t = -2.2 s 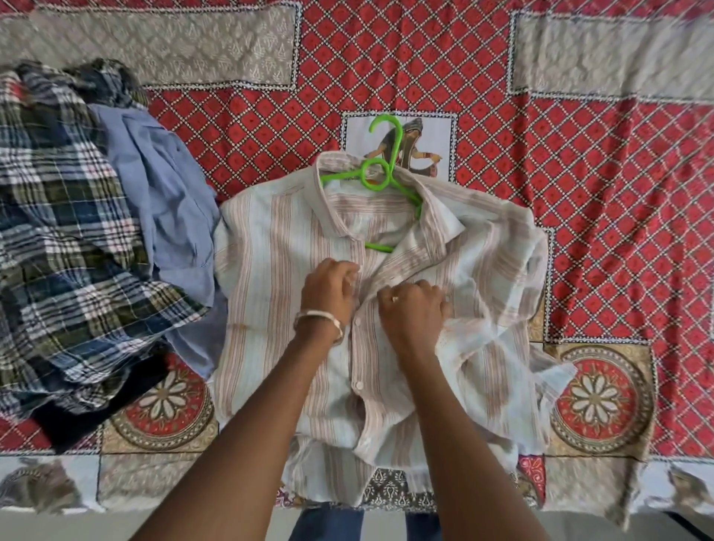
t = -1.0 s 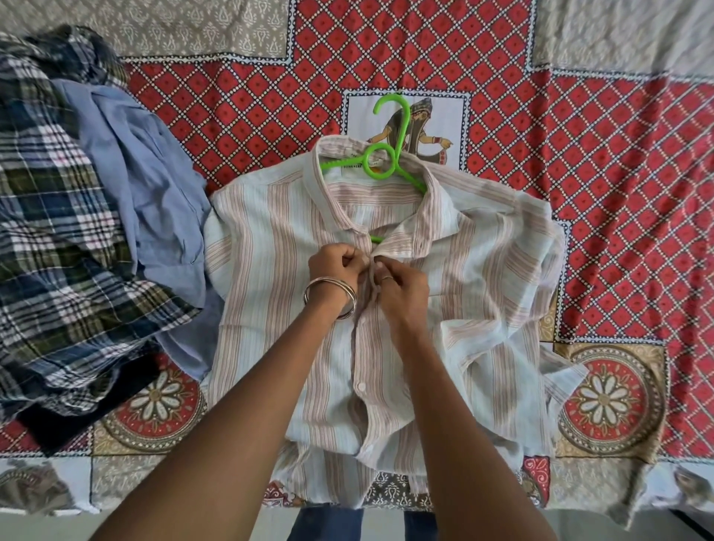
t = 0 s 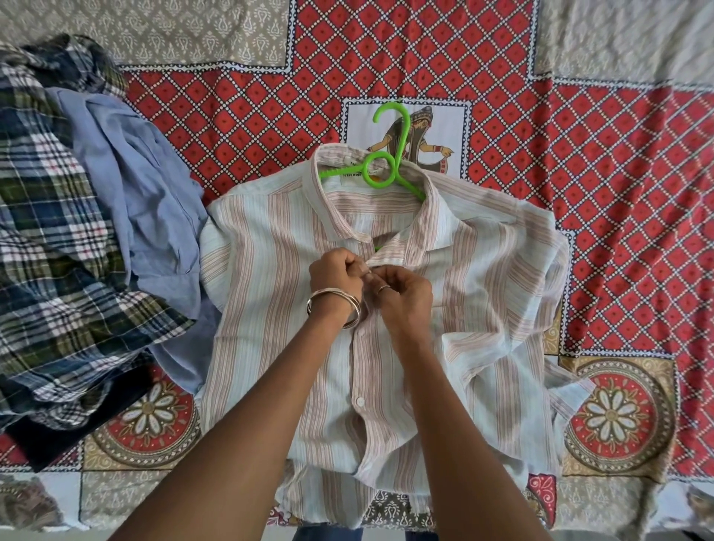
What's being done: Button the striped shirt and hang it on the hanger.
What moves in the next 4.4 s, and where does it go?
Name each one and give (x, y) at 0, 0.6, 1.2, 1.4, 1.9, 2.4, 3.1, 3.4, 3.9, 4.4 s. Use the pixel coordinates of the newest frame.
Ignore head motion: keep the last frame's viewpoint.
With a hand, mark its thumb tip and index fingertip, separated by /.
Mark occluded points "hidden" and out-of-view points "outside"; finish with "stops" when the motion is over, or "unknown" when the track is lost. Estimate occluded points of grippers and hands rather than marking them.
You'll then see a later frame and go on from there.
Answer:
pale striped shirt: (377, 335) (376, 334) (375, 327) (372, 327) stops
left hand: (353, 262)/(359, 266) (349, 250)/(350, 223) (374, 199)/(371, 199) (371, 201)/(368, 197) (362, 211)/(360, 204) (377, 215)/(366, 201) (372, 213)/(362, 200) (370, 200)/(366, 195) (370, 222)/(364, 203) (345, 213)/(367, 201)
right hand: (367, 276)/(368, 281) (411, 258)/(412, 264) (376, 211)/(376, 217) (374, 212)/(376, 211) (365, 220)/(368, 215) (368, 220)/(366, 218) (378, 210)/(373, 213) (372, 214)/(374, 216) (358, 230)/(369, 222) (362, 230)/(360, 237)

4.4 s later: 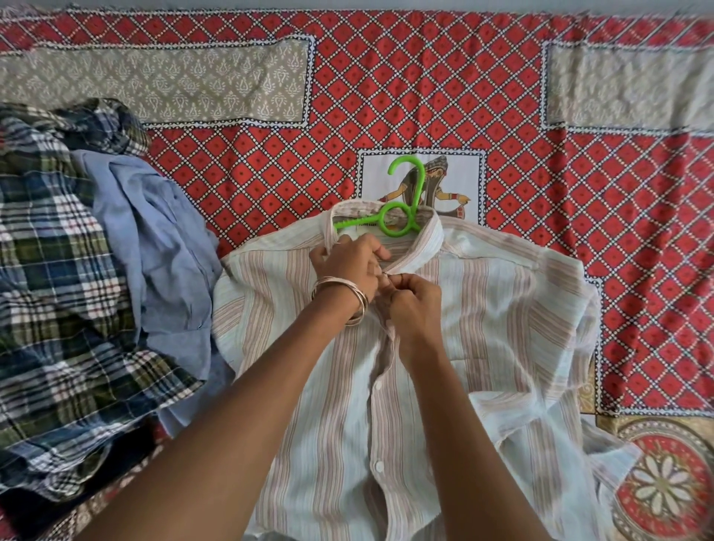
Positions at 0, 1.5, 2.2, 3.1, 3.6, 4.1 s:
pale striped shirt: (390, 385) (394, 377) (372, 372) outside hidden hidden
green plastic hanger: (396, 218) (396, 218) (418, 197) hidden hidden hidden
left hand: (363, 264)/(385, 252) (343, 237)/(315, 202) (248, 216)/(239, 225) unknown
right hand: (380, 282)/(380, 291) (433, 228)/(433, 232) (437, 183)/(432, 170) unknown

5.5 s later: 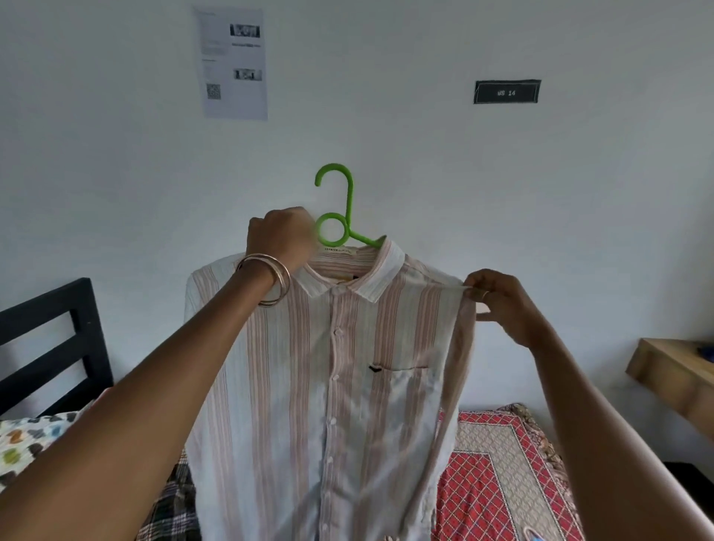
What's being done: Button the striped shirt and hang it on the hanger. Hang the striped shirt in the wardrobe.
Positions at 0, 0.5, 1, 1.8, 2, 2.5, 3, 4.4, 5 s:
pale striped shirt: (332, 402) (350, 409) (391, 424) hidden hidden hidden hidden hidden hidden
green plastic hanger: (334, 230) (374, 233) (458, 233) hidden hidden hidden hidden hidden hidden
left hand: (305, 230)/(308, 239) (346, 237)/(347, 240) (435, 232)/(422, 225) unknown
right hand: (469, 301)/(467, 294) (442, 285)/(440, 286) (488, 280)/(487, 251) unknown

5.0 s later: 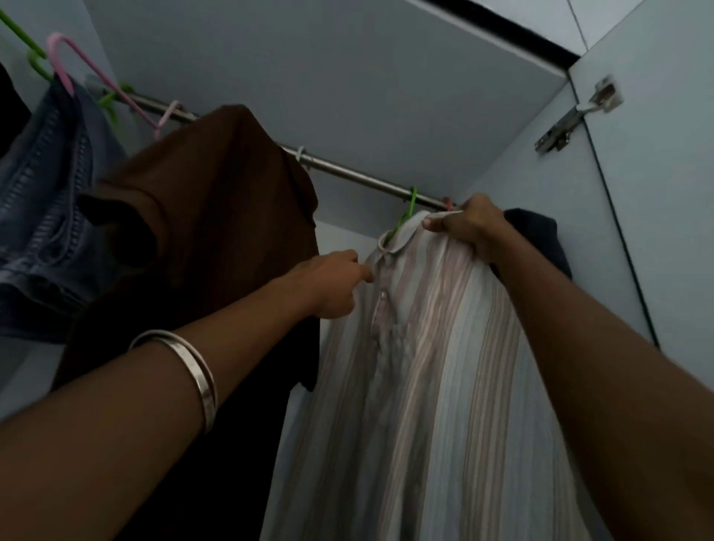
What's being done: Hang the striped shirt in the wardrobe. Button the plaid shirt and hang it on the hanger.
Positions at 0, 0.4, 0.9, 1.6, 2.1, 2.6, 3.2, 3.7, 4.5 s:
pale striped shirt: (424, 390) (435, 451) (474, 533) (474, 533) hidden hidden hidden hidden hidden
left hand: (345, 291)/(374, 272) (342, 365)/(384, 337) (323, 539)/(392, 460) unknown
right hand: (418, 223)/(453, 216) (481, 277)/(479, 314) (583, 427)/(581, 495) unknown

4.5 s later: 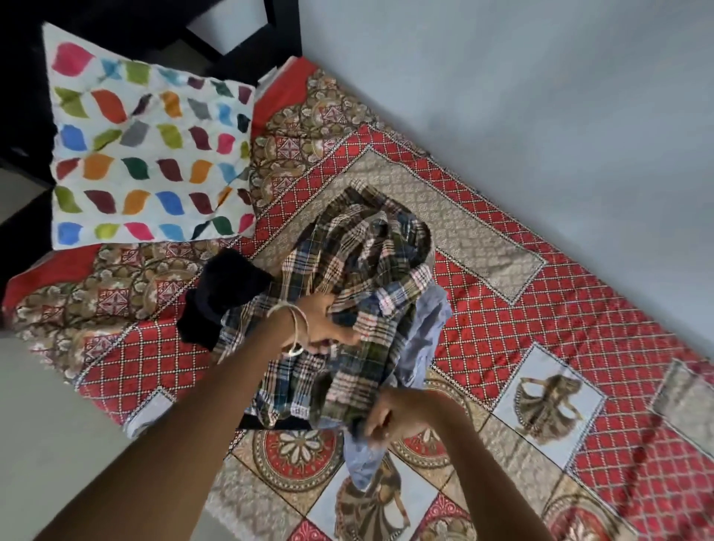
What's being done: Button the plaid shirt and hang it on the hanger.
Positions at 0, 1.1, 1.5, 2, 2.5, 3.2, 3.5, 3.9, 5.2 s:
green and blue plaid shirt: (346, 301) (395, 379) outside hidden hidden outside (645, 528) (565, 475) (577, 523)
left hand: (357, 337)/(336, 303) (353, 210)/(364, 178) unknown
right hand: (375, 445)/(366, 434) outside unknown

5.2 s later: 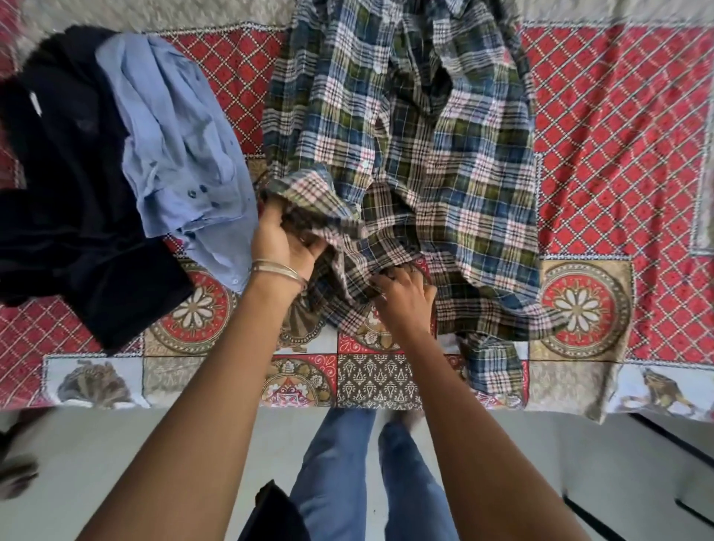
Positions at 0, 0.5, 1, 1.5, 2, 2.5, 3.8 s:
green and blue plaid shirt: (407, 167) (387, 188) (392, 186) (386, 189) (392, 189) stops
left hand: (281, 192)/(304, 190) (242, 183)/(253, 190) (276, 320)/(264, 327) (329, 306)/(306, 288) (370, 353)/(372, 352) (393, 286)/(414, 276) (397, 263)/(391, 269)
right hand: (375, 295)/(373, 272) (308, 397)/(285, 398) (406, 300)/(442, 282) (443, 294)/(446, 288) (430, 306)/(431, 293) (409, 317)/(412, 306) (401, 268)/(397, 270)

